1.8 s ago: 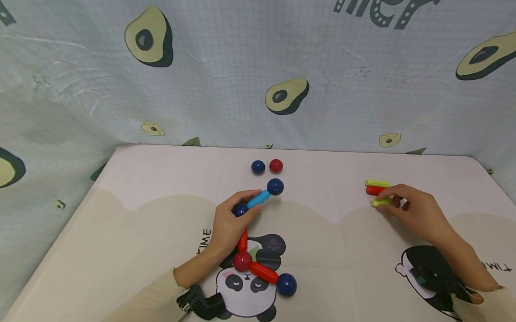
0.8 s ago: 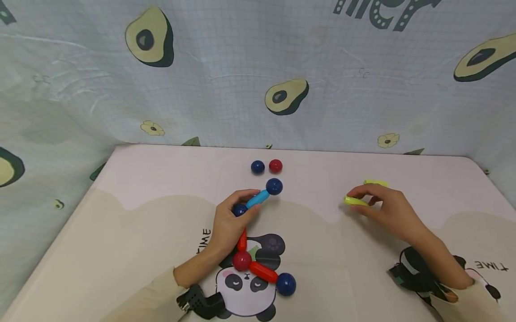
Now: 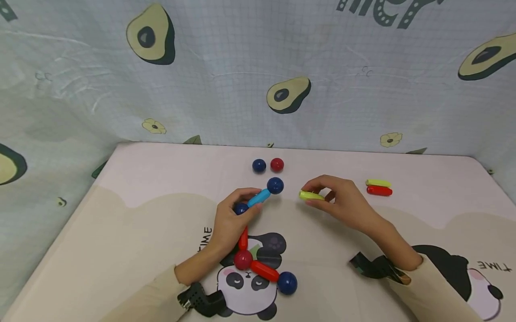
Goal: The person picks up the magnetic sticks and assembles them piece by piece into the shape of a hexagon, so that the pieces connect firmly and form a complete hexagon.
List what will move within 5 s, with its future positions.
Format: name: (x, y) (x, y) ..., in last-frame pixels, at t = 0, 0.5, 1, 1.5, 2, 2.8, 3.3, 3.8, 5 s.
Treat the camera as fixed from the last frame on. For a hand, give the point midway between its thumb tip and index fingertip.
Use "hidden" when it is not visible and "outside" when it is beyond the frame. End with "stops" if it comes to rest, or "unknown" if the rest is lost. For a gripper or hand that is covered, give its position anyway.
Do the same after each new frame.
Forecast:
magnetic stick and ball assembly: (244, 240) (243, 239) (243, 240) (245, 247) (241, 253) (237, 261) (235, 265) stops
yellow-green magnetic stick: (312, 196) (301, 193) (298, 191) (292, 191) (282, 193) (270, 193) (266, 195) (265, 196) (267, 201)
right hand: (302, 198) (291, 195) (287, 192) (282, 191) (272, 194) (270, 193) (267, 196) (268, 197) (375, 189)

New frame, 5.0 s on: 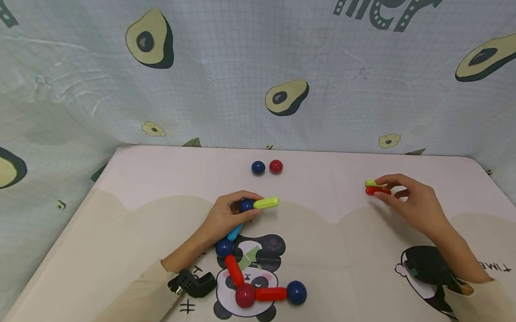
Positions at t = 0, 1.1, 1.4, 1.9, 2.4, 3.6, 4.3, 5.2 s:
red magnetic ball: (276, 166) (276, 166) (276, 166) (276, 166) (276, 166) (296, 178) (292, 206) (285, 213)
right hand: (374, 190) (365, 190) (334, 182) (289, 170) (273, 167) (289, 179) (285, 208) (278, 216)

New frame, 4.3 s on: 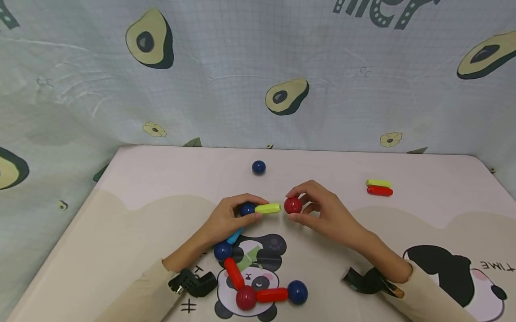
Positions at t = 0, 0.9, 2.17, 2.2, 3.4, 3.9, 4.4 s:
red magnetic ball: (293, 206) (285, 212) stops
red magnetic stick: (380, 191) (380, 191) (380, 191) (380, 191) (380, 193) (369, 192) (337, 209)
right hand: (286, 208) (278, 216) (378, 194) (380, 193) (380, 197) (370, 197) (338, 215)

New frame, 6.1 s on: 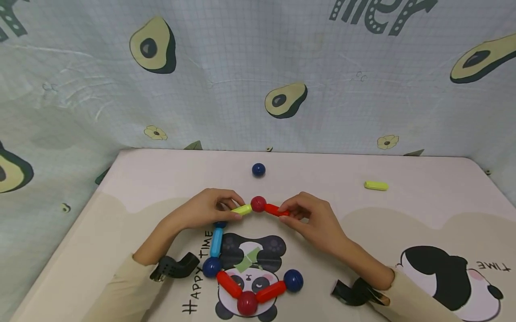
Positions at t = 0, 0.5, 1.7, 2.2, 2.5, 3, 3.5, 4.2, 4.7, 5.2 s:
magnetic stick and ball assembly: (229, 284) (229, 290) (237, 299) stops
yellow-green magnetic stick: (242, 210) (235, 221) (224, 229) stops
red magnetic ball: (258, 204) (254, 213) hidden hidden (239, 213) stops
red magnetic stick: (277, 211) (269, 213) (255, 212) stops
dark blue magnetic ball: (258, 170) (258, 170) (258, 170) (258, 170) (259, 170) (262, 174) (272, 180) (279, 204) (272, 214) (273, 217)
right hand: (277, 216) (267, 215) (278, 187) (261, 177) (256, 175) (256, 175) (265, 181) (274, 205) (268, 217) (268, 220)

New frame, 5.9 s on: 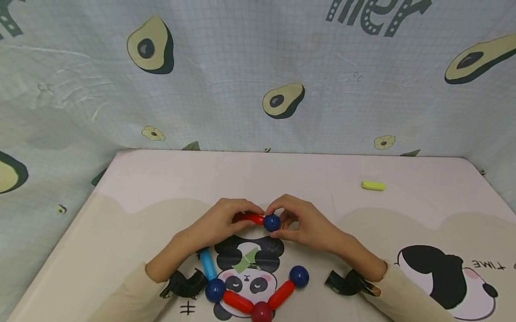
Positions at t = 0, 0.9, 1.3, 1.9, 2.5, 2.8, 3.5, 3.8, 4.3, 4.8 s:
magnetic stick and ball assembly: (238, 301) (238, 302) (239, 301) (239, 301) (239, 301) (239, 302) (239, 302) (240, 302) (242, 302) (266, 285)
dark blue magnetic ball: (272, 223) (270, 220) (270, 219) (270, 220) (270, 220) (270, 220) (271, 221) (271, 224) (274, 232) (281, 215)
yellow-green magnetic stick: (373, 186) (373, 186) (374, 186) (369, 186) (327, 202) (309, 217) (285, 234) (283, 238) (285, 248) (294, 227)
right hand: (266, 226) (355, 180) (367, 185) (364, 187) (322, 203) (304, 220) (280, 233) (277, 232) (276, 237) (289, 218)

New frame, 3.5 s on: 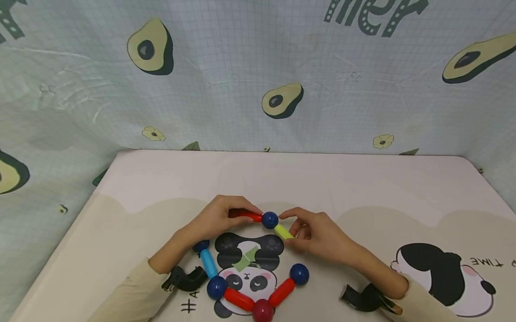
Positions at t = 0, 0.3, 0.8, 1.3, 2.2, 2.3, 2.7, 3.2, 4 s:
magnetic stick and ball assembly: (239, 300) (240, 300) (242, 300) (266, 283) (279, 268) (279, 269) (280, 274) stops
yellow-green magnetic stick: hidden hidden hidden (229, 227) (244, 213) (244, 213) (253, 218) (251, 218) (243, 212)
red magnetic ball: hidden hidden hidden (241, 208) (254, 199) (255, 199) (257, 204) (256, 202) (254, 199)
red magnetic stick: (252, 216) (252, 217) (255, 224) (261, 212) (274, 202) stops
dark blue magnetic ball: (270, 220) (271, 223) (274, 231) (280, 214) (291, 205) (292, 204) stops
yellow-green magnetic stick: (284, 233) (282, 237) (284, 247) (293, 226) (306, 216) stops
left hand: (254, 217) (255, 219) (258, 226) (248, 207) (239, 239) (239, 239) (249, 243) (253, 240) (245, 234)
right hand: (280, 232) (276, 231) (275, 235) (288, 217) (309, 241) (308, 240) stops

